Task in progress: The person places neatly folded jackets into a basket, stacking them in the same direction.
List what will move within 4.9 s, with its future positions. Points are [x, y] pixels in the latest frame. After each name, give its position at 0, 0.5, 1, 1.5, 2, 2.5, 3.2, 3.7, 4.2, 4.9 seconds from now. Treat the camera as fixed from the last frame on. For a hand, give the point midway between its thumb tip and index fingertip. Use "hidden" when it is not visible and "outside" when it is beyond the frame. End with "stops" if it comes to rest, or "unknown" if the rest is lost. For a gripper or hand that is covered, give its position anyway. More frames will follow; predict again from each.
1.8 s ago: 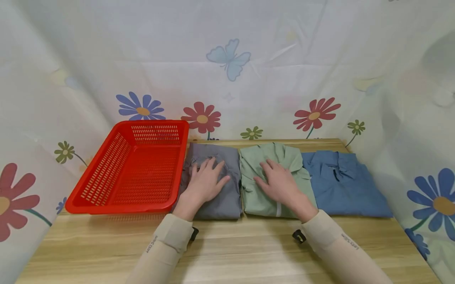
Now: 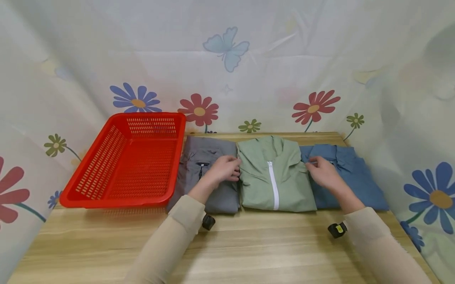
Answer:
folded green jacket: [274, 174] [274, 174] [274, 174] [275, 174] [278, 175] [283, 175] [284, 179] [282, 181] [270, 177] [241, 172]
left hand: [235, 159] [238, 166] [240, 166] [242, 164] [244, 166] [245, 162] [247, 164] [246, 165] [234, 159] [205, 155]
right hand: [301, 159] [299, 165] [294, 167] [291, 160] [297, 161] [303, 161] [303, 169] [301, 168] [292, 162] [265, 155]

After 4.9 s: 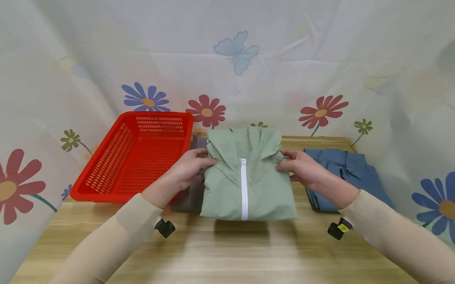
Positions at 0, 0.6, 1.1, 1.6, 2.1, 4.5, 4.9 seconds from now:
folded green jacket: [247, 174] [223, 165] [201, 160] [184, 155] [172, 153] [146, 162] [146, 162]
folded gray jacket: [193, 188] [193, 188] [193, 188] [193, 188] [193, 188] [193, 188] [212, 175]
left hand: [211, 155] [191, 146] [174, 143] [159, 138] [149, 136] unknown
right hand: [270, 157] [250, 149] [229, 146] [213, 142] [203, 140] [205, 160] [208, 164]

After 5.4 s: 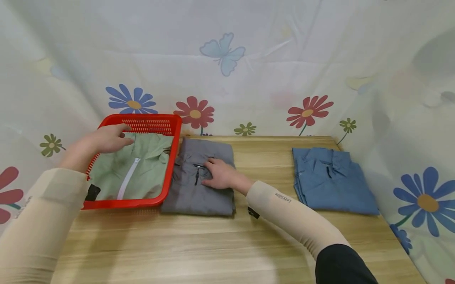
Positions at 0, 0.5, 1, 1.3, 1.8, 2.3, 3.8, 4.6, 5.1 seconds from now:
folded gray jacket: [201, 177] [210, 177] [223, 180] [228, 181] [236, 182] [243, 182] [239, 181] [238, 182] [240, 185]
left hand: [132, 136] [147, 138] [178, 139] [195, 145] [208, 158] [210, 168] [203, 165] [207, 169] [210, 170]
right hand: [199, 171] [206, 172] [216, 175] unknown

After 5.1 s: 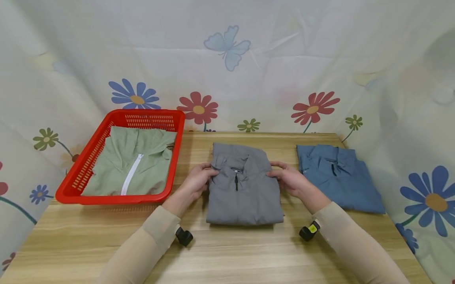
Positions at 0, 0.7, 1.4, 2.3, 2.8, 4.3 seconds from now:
folded gray jacket: [243, 184] [240, 179] [226, 171] [195, 165] [180, 160] [137, 153]
left hand: [213, 167] [210, 159] [195, 149] [166, 142] [155, 138] [115, 131]
right hand: [262, 167] [260, 160] [247, 151] [219, 142] [206, 136] [169, 131]

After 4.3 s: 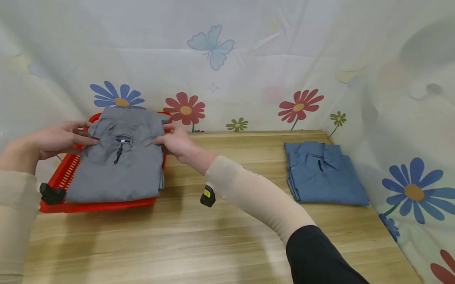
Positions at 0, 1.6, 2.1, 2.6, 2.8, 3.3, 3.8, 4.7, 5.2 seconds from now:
right hand: [154, 133] [151, 140] [159, 140] [168, 147] [171, 152] [187, 161] [209, 167] [270, 165] [310, 159]

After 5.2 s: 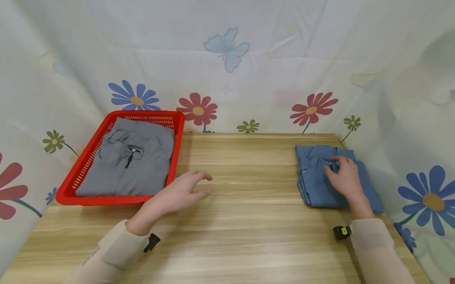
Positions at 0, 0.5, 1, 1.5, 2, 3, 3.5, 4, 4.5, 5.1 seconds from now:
folded blue jacket: [336, 177] [335, 177] [328, 177] [306, 176] [288, 175] [259, 178] [252, 177] stops
left hand: [208, 185] [214, 193] [214, 195] [216, 194] [217, 183] [215, 173] [213, 172] [211, 169] [214, 168] [215, 168]
right hand: [322, 163] [339, 167] [332, 170] [313, 170] [296, 169] [271, 171] [264, 173] [278, 166] [275, 166] [272, 166]

